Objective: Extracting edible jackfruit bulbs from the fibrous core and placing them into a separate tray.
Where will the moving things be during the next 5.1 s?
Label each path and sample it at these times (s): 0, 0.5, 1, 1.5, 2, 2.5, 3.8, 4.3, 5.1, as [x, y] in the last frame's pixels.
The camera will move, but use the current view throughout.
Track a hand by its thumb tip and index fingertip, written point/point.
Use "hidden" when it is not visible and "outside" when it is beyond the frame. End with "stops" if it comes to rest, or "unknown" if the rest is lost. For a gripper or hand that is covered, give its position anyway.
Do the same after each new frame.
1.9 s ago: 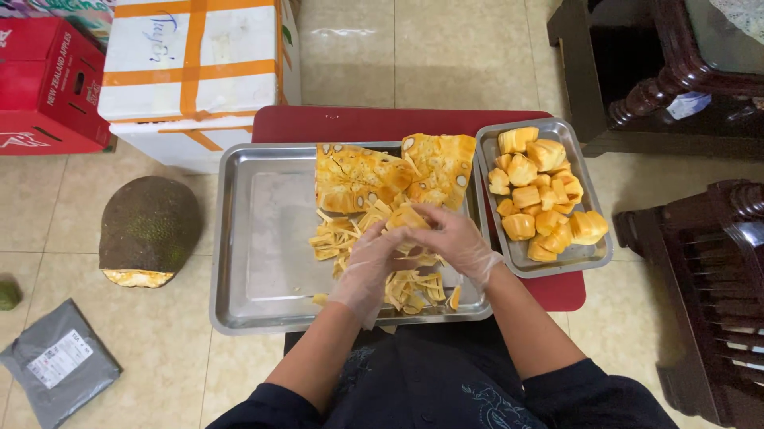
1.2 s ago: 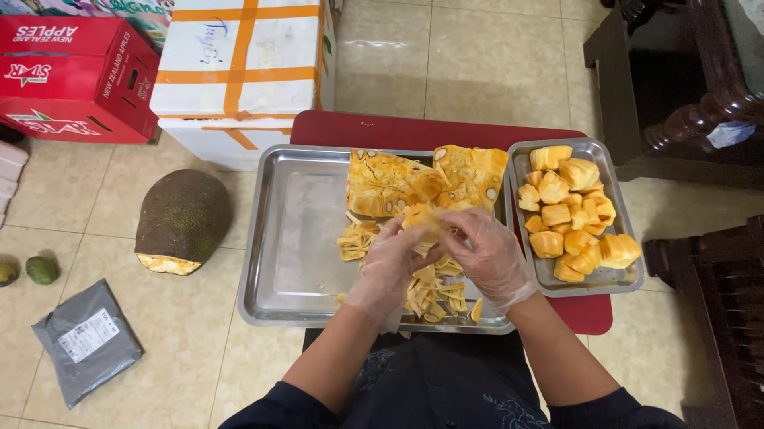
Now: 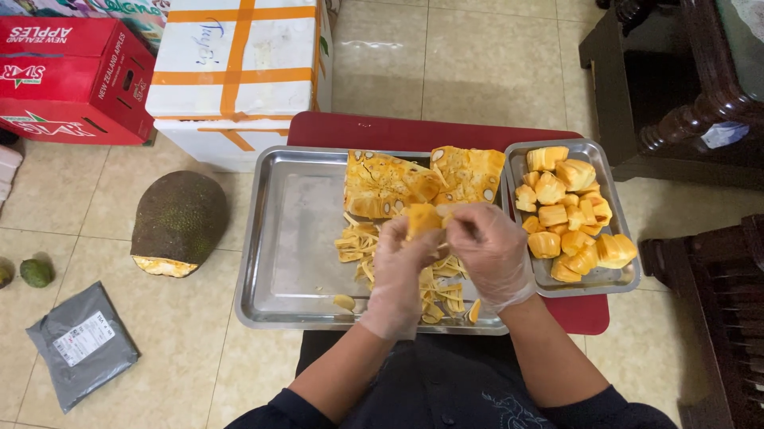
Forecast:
yellow jackfruit bulb with pale fibers: [424, 223] [407, 216] [410, 220] [420, 219] [419, 221] [421, 222] [442, 223] [431, 237] [420, 240]
left hand: [439, 233]/[422, 219] [398, 221]/[402, 213] [410, 224]/[404, 213] [424, 230]/[413, 206] [425, 233]/[413, 211] [425, 233]/[412, 211] [438, 251]/[428, 221] [434, 248]/[430, 221] [438, 257]/[422, 233]
right hand: [451, 212]/[450, 215] [459, 228]/[459, 227] [439, 222]/[437, 210] [436, 218]/[431, 214] [439, 220]/[434, 219] [440, 219]/[434, 219] [444, 235]/[436, 218] [438, 232]/[425, 246] [439, 237]/[440, 233]

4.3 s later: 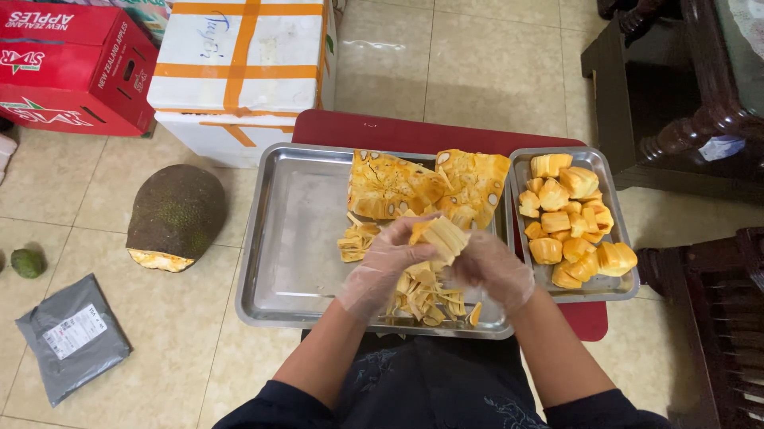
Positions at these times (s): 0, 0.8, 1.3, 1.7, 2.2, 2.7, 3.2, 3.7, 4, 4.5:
yellow jackfruit bulb with pale fibers: [438, 237] [425, 240] [427, 241] [412, 227] [403, 221] [412, 227] [418, 231] [415, 227] [406, 222] [393, 227]
left hand: [442, 248]/[437, 221] [443, 257]/[426, 233] [439, 261]/[427, 234] [410, 229]/[404, 213] [401, 224]/[389, 211] [429, 235]/[412, 216] [435, 239]/[419, 217] [433, 237]/[418, 219] [411, 224]/[397, 214] [400, 231]/[385, 218]
right hand: [444, 232]/[431, 246] [445, 238]/[446, 233] [439, 240]/[438, 226] [469, 218]/[472, 213] [432, 245]/[437, 215] [427, 228]/[433, 228] [430, 225]/[434, 234] [443, 223]/[445, 226] [452, 227]/[452, 228] [469, 224]/[467, 191]

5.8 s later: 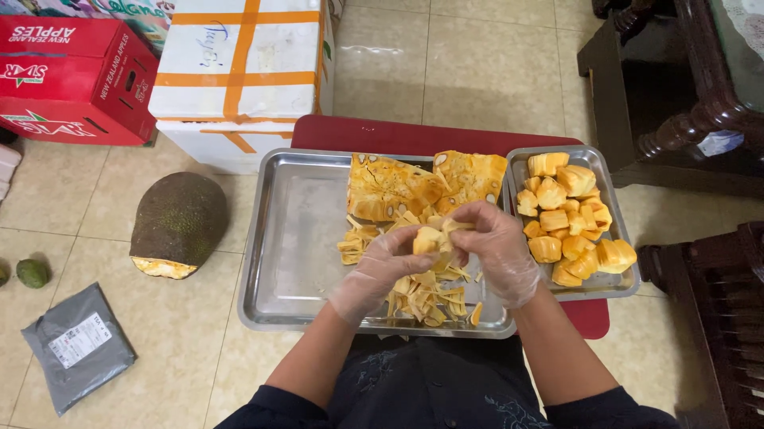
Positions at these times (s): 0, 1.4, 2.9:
left hand: [434, 265]/[431, 228] [413, 243]/[411, 217] [419, 240]/[422, 215]
right hand: [450, 237]/[451, 217] [428, 249]/[423, 226] [434, 254]/[436, 244]

